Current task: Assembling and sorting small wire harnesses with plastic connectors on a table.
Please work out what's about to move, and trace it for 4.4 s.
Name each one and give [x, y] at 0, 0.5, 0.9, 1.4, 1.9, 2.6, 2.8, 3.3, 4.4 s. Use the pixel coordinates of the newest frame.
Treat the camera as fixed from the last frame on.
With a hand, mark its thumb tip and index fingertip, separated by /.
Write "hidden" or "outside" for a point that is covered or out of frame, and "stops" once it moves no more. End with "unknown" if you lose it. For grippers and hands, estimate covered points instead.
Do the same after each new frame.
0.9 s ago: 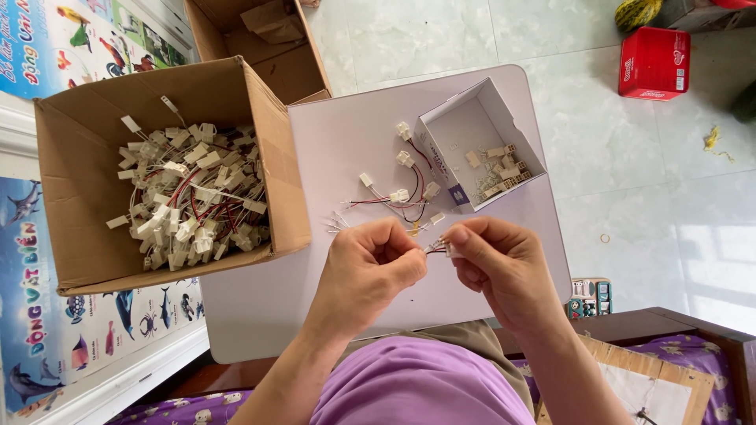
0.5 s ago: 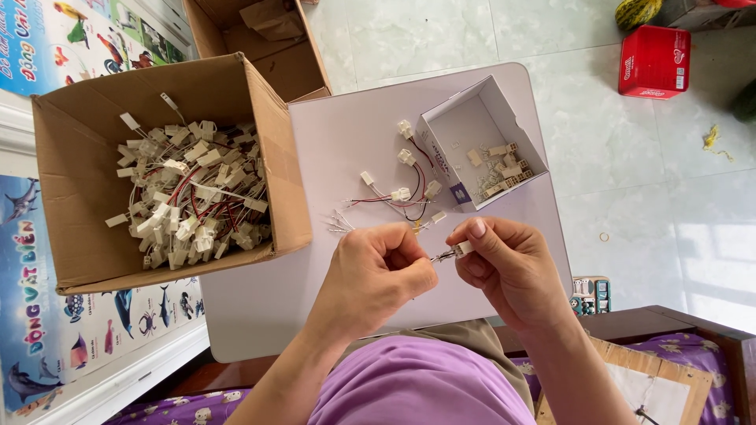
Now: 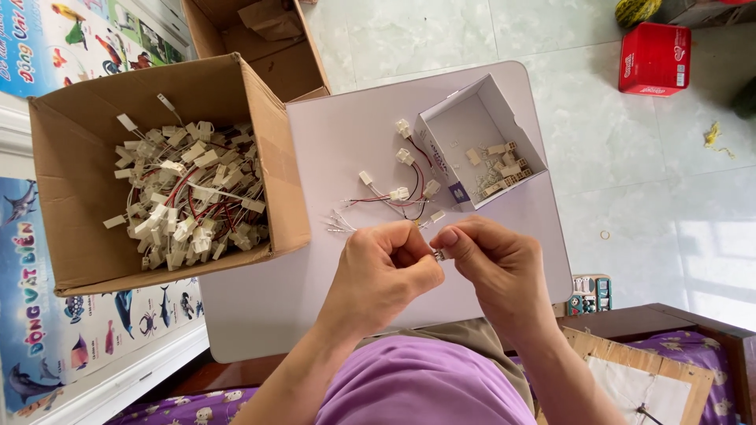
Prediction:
wire harness with white connectors and thin wires: [438, 254] [418, 259] [441, 250] [436, 223] [423, 227] [423, 241] [277, 174] hidden hidden
red and black wire harness with white connector: [412, 138] [412, 138] [412, 138] [412, 138] [412, 138] [412, 138] [412, 138] [416, 142] [343, 260]
dark-wired harness with white connector: [428, 196] [428, 196] [428, 196] [428, 196] [428, 196] [428, 196] [428, 196] [428, 196] [356, 253]
left hand: [431, 263]/[422, 272] [450, 208]/[442, 222] [451, 136]/[456, 135] [453, 192]/[464, 186] [436, 231]/[440, 212] [419, 252]/[419, 237] [278, 188]/[270, 178] [391, 143]/[406, 128] [365, 271]/[345, 269]
right hand: [447, 234]/[439, 245] [466, 227]/[454, 241] [486, 222]/[470, 242] [466, 202]/[454, 215] [462, 207]/[456, 210] [437, 235]/[430, 237] [490, 187]/[477, 182] [472, 165]/[479, 148] [478, 155]/[476, 149]

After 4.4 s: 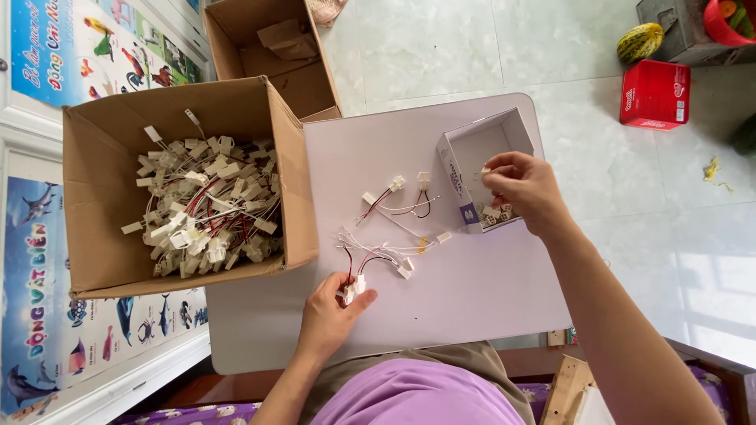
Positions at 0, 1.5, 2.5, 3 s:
red and black wire harness with white connector: [351, 277] [417, 279] [404, 290] [390, 286]
small white plastic connector housing: [487, 172] [421, 293] [414, 315] hidden
left hand: [372, 289]/[352, 286] [413, 390]/[413, 323] [400, 293]/[406, 288] [382, 269]/[388, 273]
right hand: [486, 181]/[483, 175] [424, 303]/[408, 296] [419, 311]/[403, 317] [410, 321]/[396, 317]

